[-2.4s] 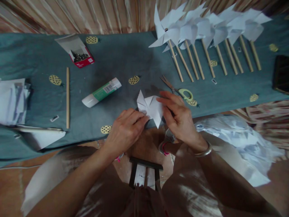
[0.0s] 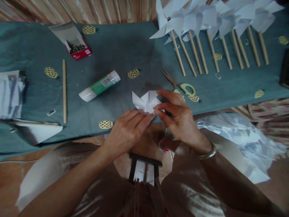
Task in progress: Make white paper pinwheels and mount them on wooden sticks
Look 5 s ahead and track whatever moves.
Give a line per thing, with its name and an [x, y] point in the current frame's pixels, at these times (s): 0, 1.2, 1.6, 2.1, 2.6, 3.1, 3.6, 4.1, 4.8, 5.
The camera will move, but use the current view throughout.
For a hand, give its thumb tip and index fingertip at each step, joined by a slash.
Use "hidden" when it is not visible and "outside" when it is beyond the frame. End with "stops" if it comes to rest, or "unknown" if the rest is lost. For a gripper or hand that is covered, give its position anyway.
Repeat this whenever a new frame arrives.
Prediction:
white folded paper pinwheel head: [148, 105] [148, 105] [148, 105] [147, 105] [146, 105] [146, 103] [145, 103] [142, 109] stops
left hand: [147, 123]/[153, 118] [149, 125]/[152, 121] [150, 125]/[152, 120] [150, 125]/[153, 121] [149, 124]/[151, 121] [149, 123]/[150, 121] [148, 123]/[149, 122] [137, 104]/[143, 103] [150, 86]/[157, 84] [143, 79]/[149, 77]
right hand: [158, 111]/[153, 112] [155, 110]/[151, 112] [154, 111]/[150, 108] [153, 111]/[147, 109] [155, 115]/[145, 109] [152, 115]/[142, 108] [152, 116]/[142, 106] [154, 117]/[143, 107] [150, 116]/[141, 105] [151, 115]/[142, 106]

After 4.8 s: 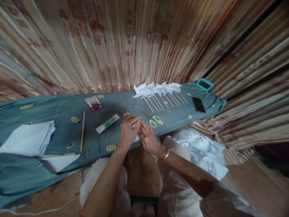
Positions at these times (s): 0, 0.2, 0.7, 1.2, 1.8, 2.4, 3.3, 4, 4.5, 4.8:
left hand: [139, 120]/[141, 119] [135, 117]/[137, 116] [130, 114]/[133, 113] [128, 114]/[130, 113] [133, 121]/[134, 120] [137, 139]/[139, 136] [137, 139]/[139, 139] stops
right hand: [141, 137]/[134, 132] [141, 136]/[135, 132] [141, 135]/[135, 132] [143, 133]/[136, 131] [144, 133]/[140, 133] [141, 132]/[140, 134] [140, 132]/[139, 133] stops

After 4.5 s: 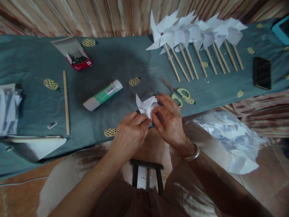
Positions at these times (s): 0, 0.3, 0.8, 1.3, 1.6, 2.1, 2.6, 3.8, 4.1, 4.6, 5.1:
white folded paper pinwheel head: [148, 108] [148, 108] [148, 109] [148, 109] [149, 108] [151, 108] [151, 110] [159, 111] stops
left hand: [148, 124]/[149, 124] [149, 124]/[149, 124] [147, 125]/[148, 123] [137, 114]/[140, 113] [142, 107]/[135, 98] [152, 107]/[144, 100] [154, 113]/[147, 101] [162, 114]/[151, 94] [161, 115]/[152, 95] [160, 114]/[150, 94] [162, 115]/[151, 94]
right hand: [153, 113]/[151, 114] [153, 114]/[149, 112] [152, 120]/[147, 114] [153, 116]/[148, 115] [153, 114]/[148, 114] [155, 116]/[149, 113] [158, 123]/[149, 114] [163, 113]/[162, 106] [158, 113]/[161, 98] [158, 113]/[158, 104] [158, 113]/[160, 105]

